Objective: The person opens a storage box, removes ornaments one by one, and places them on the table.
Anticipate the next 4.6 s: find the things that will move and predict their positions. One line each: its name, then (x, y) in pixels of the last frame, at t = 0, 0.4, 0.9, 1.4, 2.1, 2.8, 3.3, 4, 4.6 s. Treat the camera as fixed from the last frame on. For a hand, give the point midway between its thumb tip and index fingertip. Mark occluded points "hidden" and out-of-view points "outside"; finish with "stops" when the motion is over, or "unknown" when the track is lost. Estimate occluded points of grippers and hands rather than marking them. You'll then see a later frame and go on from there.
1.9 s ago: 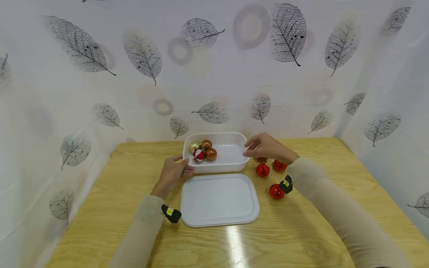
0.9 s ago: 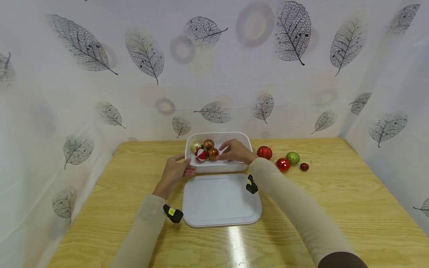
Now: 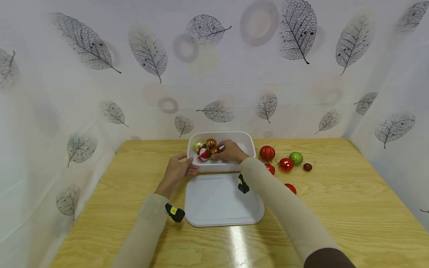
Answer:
copper ball ornament: (215, 151) (215, 151) (219, 148) (231, 141) (256, 137) (282, 145) (298, 158) (300, 174) (299, 177)
right hand: (214, 153) (214, 153) (218, 148) (229, 141) (255, 138) (281, 146) (295, 158) (299, 174) (298, 177)

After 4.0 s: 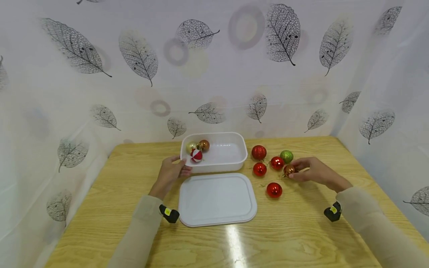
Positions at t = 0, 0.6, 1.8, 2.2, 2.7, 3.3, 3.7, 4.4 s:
right hand: (289, 172) (288, 174) (289, 157) (273, 149) (244, 146) (218, 151) (206, 154) (198, 156)

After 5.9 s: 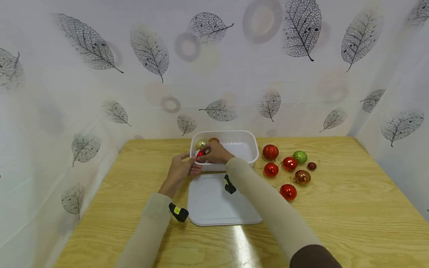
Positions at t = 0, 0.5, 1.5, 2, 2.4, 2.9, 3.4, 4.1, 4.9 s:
red and white ball ornament: (201, 156) (204, 154) (219, 147) (232, 142) (248, 140) (270, 141) (295, 148) (315, 169) (316, 188)
right hand: (199, 157) (203, 154) (218, 147) (230, 143) (247, 139) (270, 140) (296, 148) (316, 168) (315, 188)

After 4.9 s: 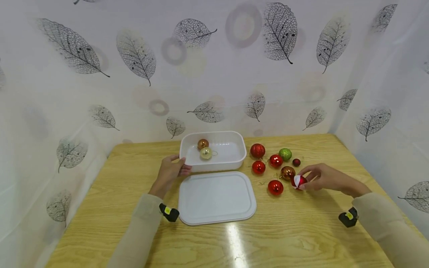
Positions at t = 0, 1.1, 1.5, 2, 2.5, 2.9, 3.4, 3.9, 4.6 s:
right hand: (299, 182) (300, 182) (300, 172) (284, 158) (256, 148) (237, 146) (219, 151) (210, 153) (206, 152)

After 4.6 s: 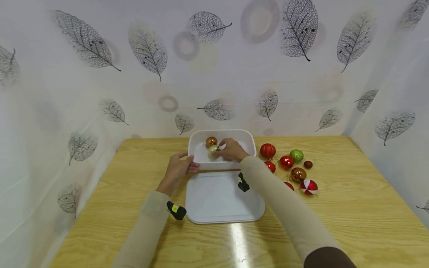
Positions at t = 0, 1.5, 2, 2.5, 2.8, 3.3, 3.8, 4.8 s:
pale gold ball ornament: (214, 152) (224, 142) (237, 134) (260, 127) (276, 128) (302, 137) (319, 155) (315, 174)
right hand: (215, 151) (224, 142) (238, 134) (260, 126) (277, 128) (304, 136) (320, 153) (318, 173)

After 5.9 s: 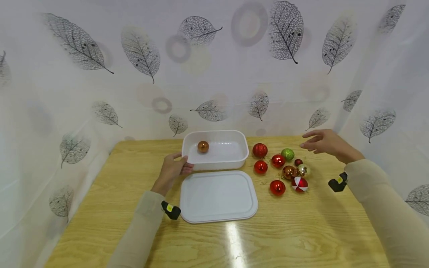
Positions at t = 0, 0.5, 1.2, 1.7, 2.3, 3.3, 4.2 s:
copper ball ornament: (203, 147) (203, 147) (203, 147) (203, 147) (202, 146) (191, 150) (199, 148)
right hand: (301, 141) (259, 135) (219, 146) (210, 149) (203, 146) (190, 150) (198, 149)

